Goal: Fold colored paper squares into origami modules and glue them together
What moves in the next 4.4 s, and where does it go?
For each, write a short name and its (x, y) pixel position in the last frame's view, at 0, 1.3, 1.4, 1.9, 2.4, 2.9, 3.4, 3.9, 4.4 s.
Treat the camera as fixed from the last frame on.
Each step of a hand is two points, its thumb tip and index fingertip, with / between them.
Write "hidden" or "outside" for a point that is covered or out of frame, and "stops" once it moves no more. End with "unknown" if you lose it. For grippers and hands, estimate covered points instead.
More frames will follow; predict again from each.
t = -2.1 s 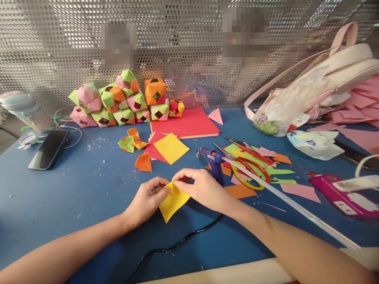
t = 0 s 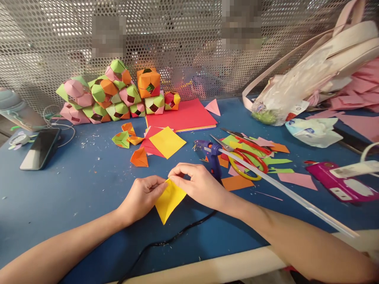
yellow paper square: (169, 200) (168, 201) (168, 199) (173, 199) (169, 183) (166, 189) (170, 191) (171, 190) (170, 194)
left hand: (166, 184)/(169, 189) (167, 189)/(167, 191) (170, 188)/(167, 191) (170, 190)/(175, 185) (159, 178)/(154, 181) (156, 180)/(152, 182) (161, 180)/(155, 183) (164, 180)/(157, 183) (164, 184)/(159, 181)
right hand: (174, 176)/(172, 183) (171, 179)/(171, 187) (172, 180)/(171, 185) (173, 180)/(173, 185) (172, 172)/(173, 172) (174, 181)/(167, 184) (169, 176)/(167, 178) (170, 174)/(167, 179) (169, 178)/(170, 185)

